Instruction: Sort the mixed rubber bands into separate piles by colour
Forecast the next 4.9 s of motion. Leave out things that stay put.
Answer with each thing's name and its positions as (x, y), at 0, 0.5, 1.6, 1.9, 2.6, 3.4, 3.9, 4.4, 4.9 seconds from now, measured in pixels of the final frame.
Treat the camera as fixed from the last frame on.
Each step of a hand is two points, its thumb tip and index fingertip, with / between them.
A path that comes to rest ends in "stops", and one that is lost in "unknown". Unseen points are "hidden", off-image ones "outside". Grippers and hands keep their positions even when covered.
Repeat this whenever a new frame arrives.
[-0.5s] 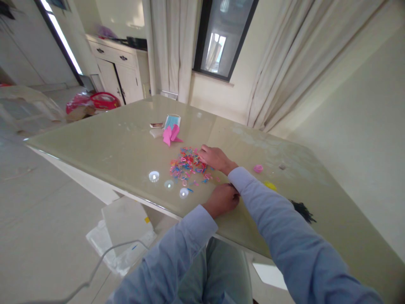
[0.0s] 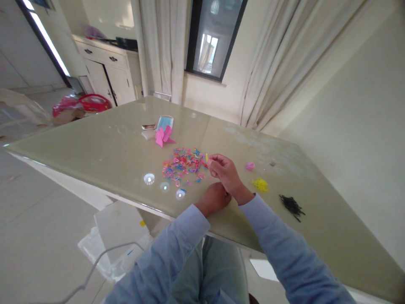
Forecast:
yellow rubber band: (207, 158) (244, 178) hidden hidden hidden hidden hidden hidden hidden
yellow rubber band: hidden hidden hidden hidden hidden hidden (225, 180) (260, 188) hidden
right hand: (208, 161)/(208, 164) (242, 181)/(240, 187) (269, 185)/(266, 187) (269, 185)/(265, 185) (243, 201)/(240, 203) stops

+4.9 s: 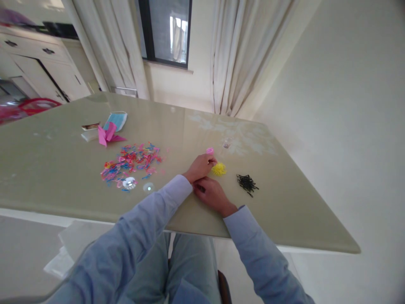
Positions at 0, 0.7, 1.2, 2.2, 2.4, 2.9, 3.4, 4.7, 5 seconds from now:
yellow rubber band: hidden hidden hidden hidden hidden (140, 151) (166, 169) hidden hidden
left hand: (215, 163)/(217, 165) (185, 178)/(189, 179) (163, 189)/(169, 189) (163, 189)/(170, 187) (162, 188)/(169, 187) (160, 186)/(167, 185) (159, 185)/(163, 184) stops
right hand: (196, 187)/(193, 188) (196, 185)/(194, 187) (177, 169)/(176, 171) (146, 147)/(146, 152) (146, 148)/(146, 153) (136, 150)/(143, 155) (166, 165)/(169, 170) (224, 163)/(221, 164) (223, 164)/(221, 165)

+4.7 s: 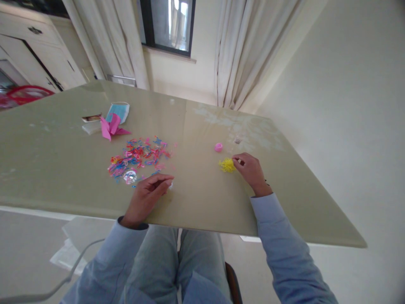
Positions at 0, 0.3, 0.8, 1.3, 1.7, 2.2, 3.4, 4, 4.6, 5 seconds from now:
yellow rubber band: hidden hidden hidden hidden hidden hidden hidden hidden (140, 159) (208, 172)
left hand: (171, 181)/(173, 180) (171, 181)/(173, 180) (171, 180)/(173, 179) (168, 178)/(170, 176) (116, 162)/(118, 160) (112, 160)/(116, 163) (109, 160)/(114, 161) (108, 157)/(112, 159) (137, 159)/(136, 169) (209, 172)/(205, 178)
right hand: (234, 159)/(231, 161) (234, 160)/(231, 161) (236, 161)/(235, 162) (212, 180)/(211, 183) stops

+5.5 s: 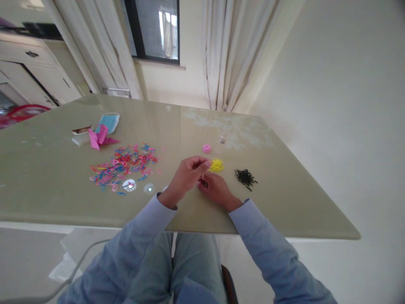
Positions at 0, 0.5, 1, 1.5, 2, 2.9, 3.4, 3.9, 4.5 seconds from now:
yellow rubber band: hidden hidden hidden hidden hidden hidden (142, 145) (152, 154) (201, 164)
left hand: (213, 162)/(211, 167) (213, 158)/(214, 162) (201, 165)/(203, 169) (164, 183)/(169, 184) (163, 183)/(171, 183) (164, 183)/(172, 182) (164, 182)/(172, 181) (162, 180)/(169, 180) (162, 180)/(167, 181)
right hand: (199, 183)/(198, 184) (199, 183)/(197, 183) (199, 182)/(197, 183) (195, 172)/(196, 174) (152, 146)/(148, 144) (148, 145)/(147, 147) (147, 143)/(145, 148) (153, 153)/(161, 158) (204, 162)/(208, 168)

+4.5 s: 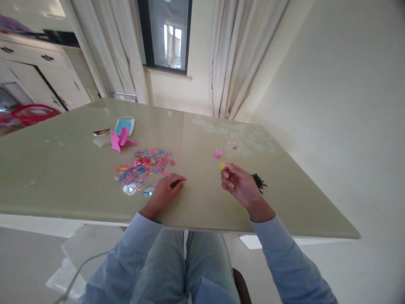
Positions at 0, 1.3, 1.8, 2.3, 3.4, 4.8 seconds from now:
left hand: (184, 181)/(186, 182) (175, 180)/(178, 180) (117, 167)/(122, 166) (124, 165)/(125, 167) (227, 164)/(224, 167) (190, 186)/(192, 188)
right hand: (228, 165)/(229, 171) (214, 184)/(211, 186) (214, 183)/(212, 185) (214, 183)/(212, 183) (214, 183)/(212, 185) (214, 180)/(212, 181)

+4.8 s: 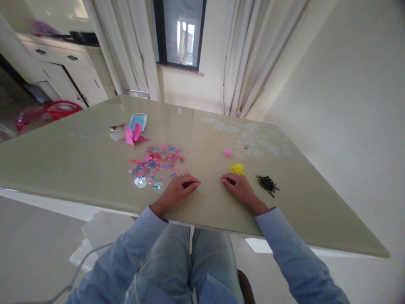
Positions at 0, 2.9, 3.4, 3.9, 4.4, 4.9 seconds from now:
yellow rubber band: hidden hidden (194, 150) (236, 169) hidden hidden
right hand: (223, 180)/(220, 181) (158, 147)/(156, 151) (193, 153)/(196, 158) (238, 171)/(236, 176) (248, 164)/(248, 166) (243, 168)/(239, 169)

